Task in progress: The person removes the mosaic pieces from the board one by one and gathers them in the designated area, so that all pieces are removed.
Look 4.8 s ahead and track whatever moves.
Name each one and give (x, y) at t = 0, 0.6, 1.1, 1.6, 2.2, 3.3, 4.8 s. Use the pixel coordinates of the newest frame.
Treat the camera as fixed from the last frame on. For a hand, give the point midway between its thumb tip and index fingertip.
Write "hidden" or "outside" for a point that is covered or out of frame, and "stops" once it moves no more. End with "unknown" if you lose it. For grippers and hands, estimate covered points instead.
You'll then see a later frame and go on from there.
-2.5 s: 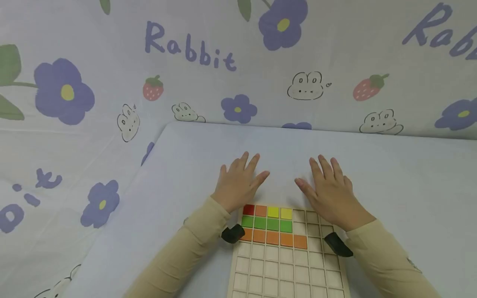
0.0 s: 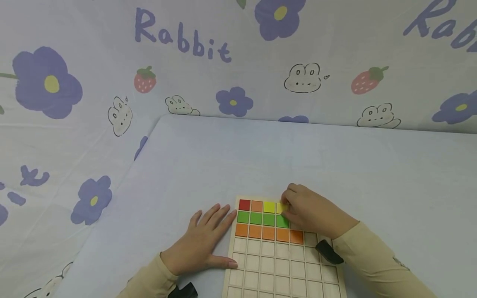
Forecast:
yellow square tile: (282, 208) (282, 209) (285, 208) (331, 209) (363, 218) hidden (361, 217)
right hand: (284, 203) (281, 201) (286, 200) (327, 201) (357, 209) (326, 201) (270, 203)

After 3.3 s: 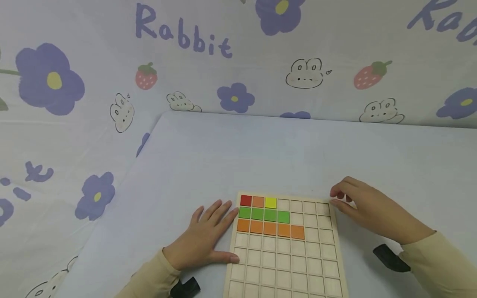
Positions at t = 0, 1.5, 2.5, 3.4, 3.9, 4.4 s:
yellow square tile: (271, 203) (271, 203) (270, 202) (279, 200) (330, 203) (375, 216)
right hand: (328, 197) (271, 199) (271, 199) (280, 192) (327, 197) (368, 207)

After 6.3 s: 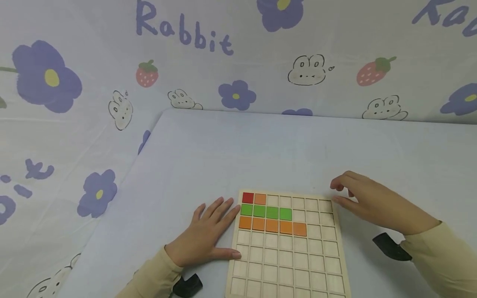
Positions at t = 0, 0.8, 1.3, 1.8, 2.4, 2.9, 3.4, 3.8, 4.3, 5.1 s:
light orange square tile: (260, 199) (260, 199) (260, 199) (260, 198) (259, 198) (260, 197) (270, 194) (307, 197) (354, 215) (374, 225)
right hand: (328, 191) (276, 193) (263, 194) (260, 196) (260, 195) (259, 195) (271, 193) (303, 195) (346, 211) (362, 221)

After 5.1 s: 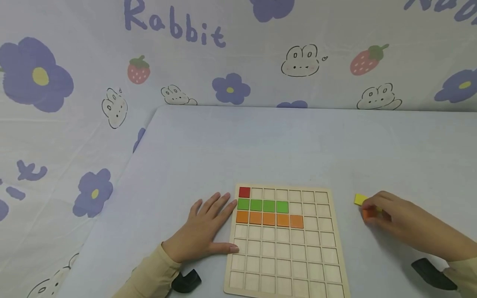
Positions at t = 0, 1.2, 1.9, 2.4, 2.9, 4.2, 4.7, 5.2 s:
red square tile: (244, 192) (244, 192) (244, 192) (244, 192) (244, 191) (248, 190) (298, 197) (349, 209)
right hand: (357, 210) (335, 201) (275, 189) (251, 188) (245, 189) (250, 186) (295, 192) (341, 202)

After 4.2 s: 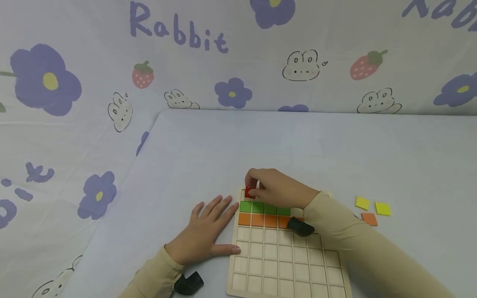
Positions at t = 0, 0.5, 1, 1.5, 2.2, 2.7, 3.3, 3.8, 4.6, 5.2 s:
red square tile: (250, 192) (299, 199) (350, 211) (352, 212) (350, 212) hidden hidden (351, 212) stops
right hand: (252, 189) (297, 194) (342, 205) (345, 206) (343, 205) (333, 201) (303, 212) (295, 218) stops

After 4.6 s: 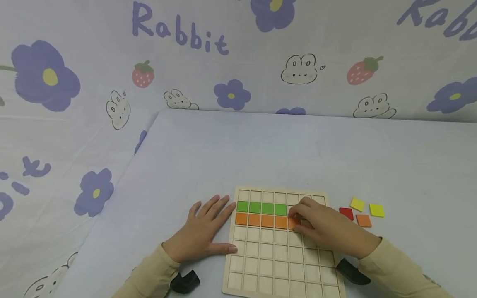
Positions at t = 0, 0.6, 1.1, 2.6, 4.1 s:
orange square tile: (294, 223) (294, 224) (310, 221) (384, 226) hidden
right hand: (290, 218) (290, 216) (305, 215) (372, 219) (294, 199)

